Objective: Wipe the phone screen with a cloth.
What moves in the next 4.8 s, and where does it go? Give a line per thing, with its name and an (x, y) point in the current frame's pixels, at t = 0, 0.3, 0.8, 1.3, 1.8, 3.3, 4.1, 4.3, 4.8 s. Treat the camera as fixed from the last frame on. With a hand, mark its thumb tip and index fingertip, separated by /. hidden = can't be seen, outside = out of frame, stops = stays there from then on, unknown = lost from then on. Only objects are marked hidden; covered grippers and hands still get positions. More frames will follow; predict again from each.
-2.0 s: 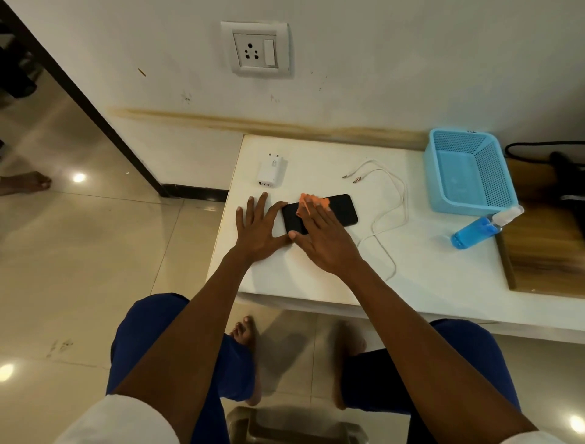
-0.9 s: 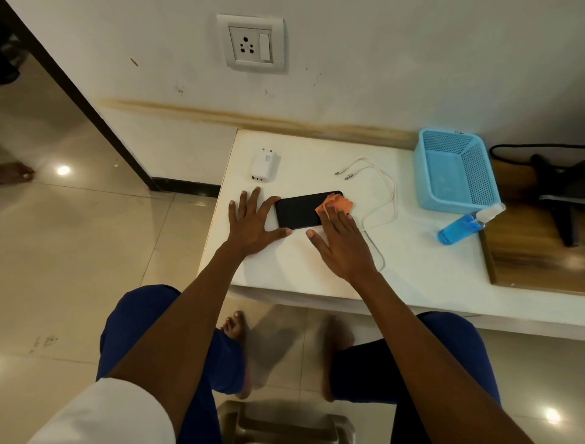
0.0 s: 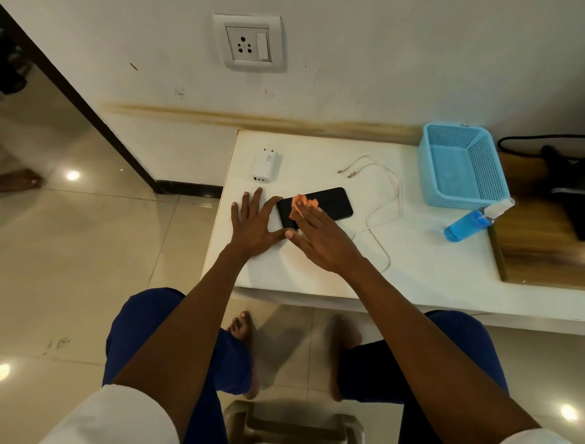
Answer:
black smartphone: (316, 207) (314, 208) (313, 209) (313, 208) (313, 208) (322, 217) (326, 219) (322, 215) (310, 223)
orange cloth: (303, 205) (324, 210) (333, 207) (336, 206) (338, 206) (366, 215) (376, 225) (374, 224) (352, 202)
left hand: (289, 228)/(274, 196) (292, 229)/(276, 197) (291, 229)/(276, 197) (291, 229)/(276, 198) (291, 229)/(276, 197) (327, 258)/(305, 240) (303, 219)/(324, 181) (304, 227)/(299, 183) (288, 244)/(275, 207)
right hand: (290, 232)/(296, 202) (318, 234)/(319, 206) (343, 226)/(340, 207) (350, 215)/(347, 210) (362, 219)/(350, 214) (375, 212)/(377, 206) (376, 215)/(380, 213) (376, 217)/(378, 217) (359, 202)/(352, 198)

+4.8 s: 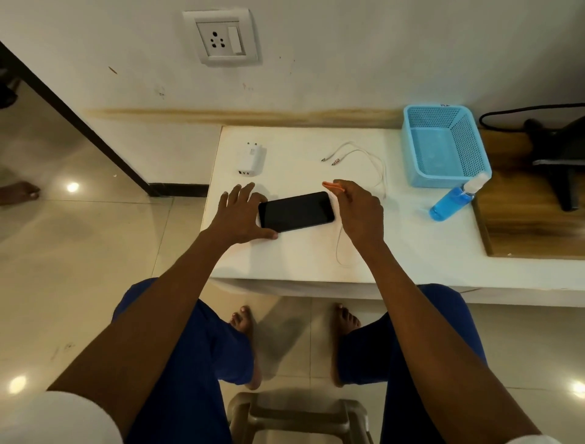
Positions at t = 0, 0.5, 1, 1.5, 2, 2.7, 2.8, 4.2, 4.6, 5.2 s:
orange cloth: (334, 188) (314, 201) (308, 201) (308, 203) (312, 202) (311, 192) (317, 193) (320, 214) (322, 199) (283, 201)
right hand: (340, 187)/(334, 184) (319, 220)/(306, 202) (305, 220)/(301, 200) (294, 230)/(303, 201) (298, 225)/(312, 194) (300, 214)/(310, 194) (308, 213)/(319, 190) (310, 238)/(321, 208) (310, 216)/(322, 192) (272, 224)/(280, 198)

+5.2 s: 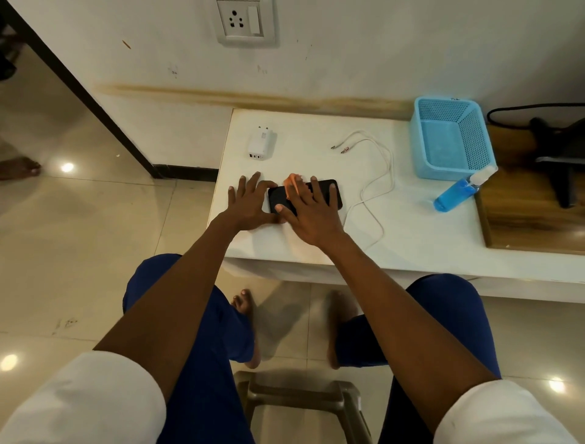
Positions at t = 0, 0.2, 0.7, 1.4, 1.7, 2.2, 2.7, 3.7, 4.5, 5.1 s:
orange cloth: (293, 185) (288, 186) (334, 186) (296, 205) (296, 205) (331, 183) (282, 192) (359, 187) (350, 197) (347, 191)
left hand: (282, 216)/(272, 184) (282, 216)/(271, 183) (282, 217)/(270, 184) (283, 217)/(272, 184) (282, 217)/(271, 184) (283, 217)/(272, 184) (278, 214)/(271, 182) (283, 219)/(272, 184) (279, 185)/(306, 166) (293, 180)/(300, 171)
right hand: (282, 208)/(290, 183) (281, 210)/(289, 185) (325, 207)/(336, 179) (282, 230)/(294, 198) (288, 232)/(296, 198) (318, 200)/(330, 175) (272, 212)/(280, 188) (357, 196)/(361, 178) (352, 202)/(353, 186) (347, 204)/(345, 185)

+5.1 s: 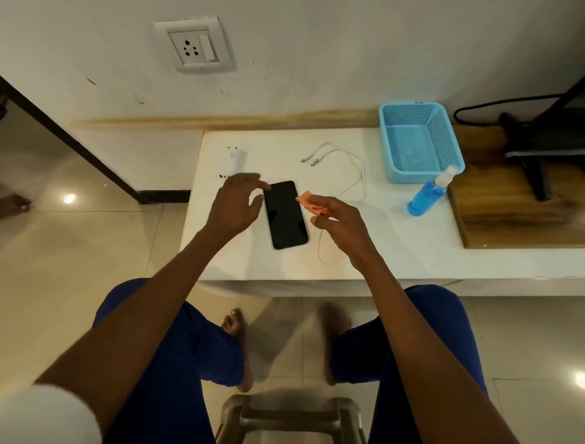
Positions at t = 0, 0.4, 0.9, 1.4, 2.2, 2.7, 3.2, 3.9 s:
orange cloth: (312, 204) (312, 220) (302, 215) (317, 214) (435, 154) (427, 163) (425, 166) (422, 164)
left hand: (259, 198)/(266, 188) (269, 203)/(274, 211) (287, 203)/(291, 210) (305, 200)/(307, 204) (389, 184)/(379, 162) (389, 182)/(380, 161) (385, 186)/(381, 171) (367, 183)/(363, 169)
right hand: (313, 218)/(307, 199) (317, 207)/(310, 205) (293, 226)/(293, 215) (333, 207)/(331, 204) (446, 140)/(448, 145) (442, 153)/(441, 147) (439, 151)/(442, 152) (438, 118)/(429, 120)

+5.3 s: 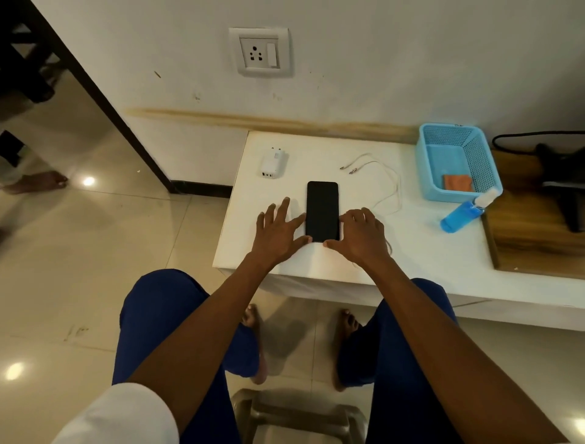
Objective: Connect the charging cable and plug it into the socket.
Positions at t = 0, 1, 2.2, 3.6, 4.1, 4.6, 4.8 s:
white charger adapter: (271, 163) (271, 163) (273, 150) (273, 161) (276, 156) (282, 159) (281, 158)
white charging cable: (387, 200) (374, 210) (337, 240) (322, 239) stops
left hand: (309, 237)/(302, 213) (304, 162)/(302, 163) (282, 153)/(264, 147) (277, 151)/(273, 157) (284, 147)/(279, 153) (291, 150)/(279, 157) (290, 150)/(280, 156)
right hand: (325, 240)/(344, 217) (367, 169)/(364, 165) (344, 177)/(343, 175) (301, 167)/(300, 165) (306, 167)/(304, 165) (304, 167)/(307, 169) (303, 166)/(306, 169)

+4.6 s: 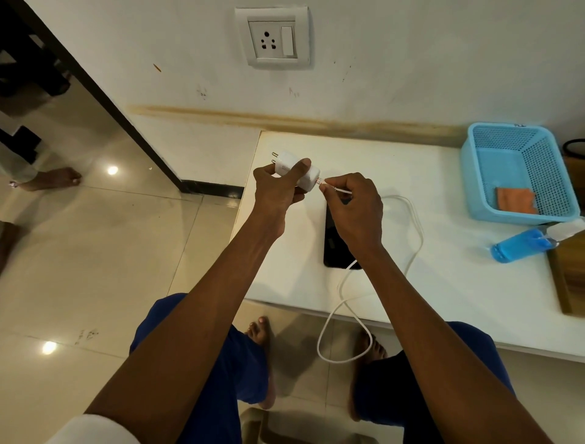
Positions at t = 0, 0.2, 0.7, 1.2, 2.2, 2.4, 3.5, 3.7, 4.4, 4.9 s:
black smartphone: (338, 238) (338, 238) (338, 238) (338, 238) (347, 233) (348, 232) (348, 177) (331, 180) (271, 165) (277, 167)
white charger adapter: (297, 171) (296, 171) (289, 178) (292, 186) (294, 192) (294, 192) (294, 192) hidden hidden hidden
white charging cable: (346, 300) (345, 300) (338, 322) (333, 348) (306, 343) (306, 343) (329, 338) (327, 337) (320, 333) (319, 331)
left hand: (308, 161)/(294, 167) (307, 161)/(295, 167) (295, 175)/(292, 180) (306, 195)/(282, 178) (328, 213)/(325, 223) (329, 212)/(336, 224) (338, 191)/(348, 180) (312, 159)/(337, 156) (222, 151)/(272, 138) (233, 149)/(277, 139)
right hand: (325, 183)/(327, 185) (323, 182)/(327, 185) (358, 188)/(352, 189) (389, 204)/(390, 203) (392, 231)/(383, 234) (383, 231)/(378, 234) (397, 189)/(390, 188) (383, 193)/(375, 190) (351, 183)/(349, 180) (340, 185)/(339, 180)

